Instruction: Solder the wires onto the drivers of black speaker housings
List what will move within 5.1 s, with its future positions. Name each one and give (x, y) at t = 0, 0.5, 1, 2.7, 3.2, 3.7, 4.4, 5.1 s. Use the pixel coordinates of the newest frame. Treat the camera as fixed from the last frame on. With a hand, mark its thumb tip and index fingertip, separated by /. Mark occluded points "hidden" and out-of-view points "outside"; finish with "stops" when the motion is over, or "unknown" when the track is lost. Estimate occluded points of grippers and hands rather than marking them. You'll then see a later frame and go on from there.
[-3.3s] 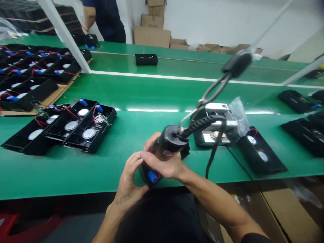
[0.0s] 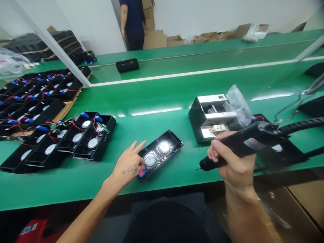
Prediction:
black electric screwdriver: (238, 145) (246, 144) (245, 133) hidden hidden (235, 122) stops
black speaker housing: (158, 153) (155, 154) (159, 156) (148, 142) (154, 90) stops
black speaker housing: (95, 137) (95, 137) (95, 137) (95, 137) (95, 137) (95, 137) (95, 141) (99, 158)
black speaker housing: (78, 132) (78, 132) (78, 132) (78, 132) (78, 132) (78, 132) (78, 132) (109, 133)
black speaker housing: (50, 147) (50, 147) (50, 147) (50, 147) (50, 147) (50, 147) (50, 147) (129, 118)
left hand: (143, 165)/(140, 171) (142, 165)/(139, 169) (156, 136)/(150, 136) (148, 165)/(145, 157) (141, 105)/(134, 93) (61, 146)/(62, 144) (74, 148)/(75, 150) (132, 151)/(128, 140)
right hand: (212, 140)/(218, 139) (222, 140)/(226, 139) (231, 126)/(234, 128) (166, 145)/(171, 132) unknown

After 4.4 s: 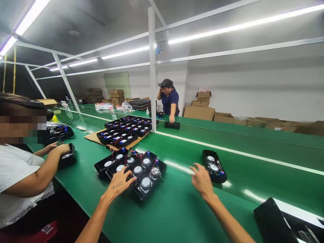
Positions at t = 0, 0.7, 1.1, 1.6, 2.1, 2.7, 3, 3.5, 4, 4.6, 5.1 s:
black speaker housing: (149, 180) (148, 200) (195, 232) (209, 242) outside outside outside outside outside outside outside
black speaker housing: (140, 167) (160, 178) (190, 197) (197, 200) stops
black speaker housing: (122, 167) (180, 173) (199, 178) (204, 180) stops
left hand: (135, 177)/(133, 177) (180, 216)/(177, 198) outside/(241, 218) (176, 232)/(177, 217) outside/(211, 242) outside outside outside outside outside outside
right hand: (194, 176)/(188, 170) (176, 183)/(172, 177) (209, 189)/(198, 182) outside outside outside outside outside outside outside outside

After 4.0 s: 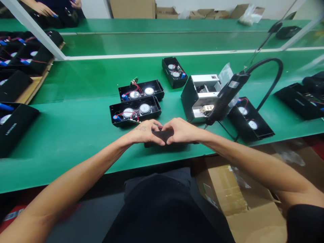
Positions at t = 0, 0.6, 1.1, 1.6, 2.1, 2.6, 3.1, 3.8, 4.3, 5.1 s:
black electric screwdriver: (227, 98) (227, 98) (229, 99) (289, 94) (300, 100) (254, 119) (226, 122) (265, 84) (227, 114) (185, 139)
black speaker housing: (170, 136) (168, 137) (173, 143) (178, 131) (175, 133) (172, 133) (172, 132) (172, 134) (166, 134) (165, 130)
left hand: (164, 145)/(161, 135) (165, 147)/(162, 134) (157, 156)/(161, 155) (162, 142)/(164, 144) (159, 146)/(162, 148) (159, 146)/(162, 147) (161, 145)/(162, 147) (161, 146)/(161, 147) (164, 146)/(162, 148) (161, 143)/(160, 150)
right hand: (167, 143)/(162, 137) (166, 147)/(163, 141) (215, 104)/(226, 102) (251, 90)/(262, 88) (239, 106)/(250, 98) (206, 125)/(217, 117) (188, 129)/(197, 123) (236, 82)/(247, 82) (182, 127)/(190, 118) (154, 143)/(159, 139)

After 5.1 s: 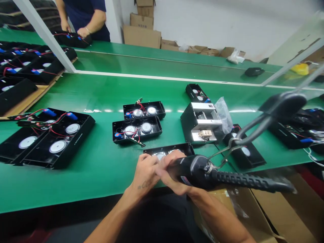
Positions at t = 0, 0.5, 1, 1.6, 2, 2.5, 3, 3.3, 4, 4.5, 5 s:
black electric screwdriver: (190, 171) (257, 145) (224, 128) stops
black speaker housing: (167, 155) (157, 175) (112, 85) (147, 93) stops
black speaker housing: (137, 130) (137, 130) (137, 130) (160, 145) (161, 147) (161, 146) (162, 148) (161, 146) (165, 143) (161, 149) (160, 149)
left hand: (161, 165)/(159, 172) (140, 189)/(132, 181) (115, 81)/(113, 87) (135, 150)/(138, 140) (148, 147)/(147, 153) (153, 165)/(152, 156) (151, 161)/(154, 160) (151, 161)/(154, 155) (154, 158)/(152, 153) (153, 157)/(149, 147) (153, 157)/(147, 149)
right hand: (157, 171)/(164, 168) (240, 136)/(243, 131) (162, 144)/(156, 135) (185, 158)/(181, 155) (163, 153)/(167, 150) (160, 157)/(155, 158) (165, 160)/(154, 164) (164, 158)/(157, 159) (159, 153)/(153, 151) (158, 155)/(155, 152) (156, 155)/(154, 150)

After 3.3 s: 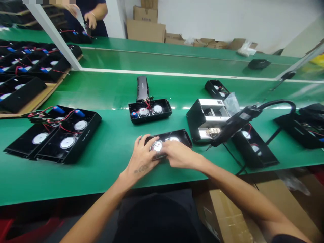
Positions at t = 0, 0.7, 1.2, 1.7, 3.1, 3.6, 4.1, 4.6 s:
black electric screwdriver: (234, 126) (234, 126) (234, 126) (234, 126) (234, 126) (236, 125) (242, 135) (270, 121)
black speaker housing: (167, 144) (171, 142) (167, 148) (166, 147) (164, 148) (168, 153) (168, 154) (169, 151)
left hand: (157, 158)/(160, 153) (160, 155)/(158, 151) (159, 154)/(155, 144) (159, 155)/(154, 147) (159, 154)/(154, 149) (156, 164)/(158, 164) (154, 163)/(157, 164) (158, 160)/(160, 161)
right hand: (170, 156)/(163, 157) (165, 151)/(159, 148) (164, 153)/(162, 150) (162, 153)/(160, 148) (160, 153)/(162, 149) (224, 129)/(238, 123) (225, 135)/(228, 131) (235, 122)/(245, 115)

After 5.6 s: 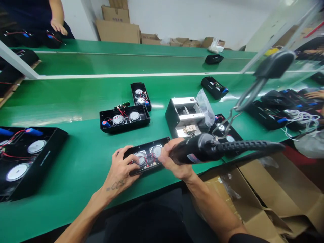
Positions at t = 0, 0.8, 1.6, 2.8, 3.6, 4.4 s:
black electric screwdriver: (192, 150) (226, 113) (160, 146) (219, 121) (154, 147) (225, 136)
black speaker housing: (148, 156) (152, 154) (144, 157) (153, 155) (144, 157) (125, 154)
left hand: (139, 169)/(140, 170) (143, 168)/(143, 168) (145, 169)/(147, 166) (143, 168)/(143, 169) (145, 169)/(146, 166) (114, 173)/(107, 173)
right hand: (157, 158)/(166, 149) (199, 116)/(207, 114) (135, 157)/(141, 147) (194, 122)/(202, 116) (129, 158)/(138, 147) (200, 133)/(204, 126)

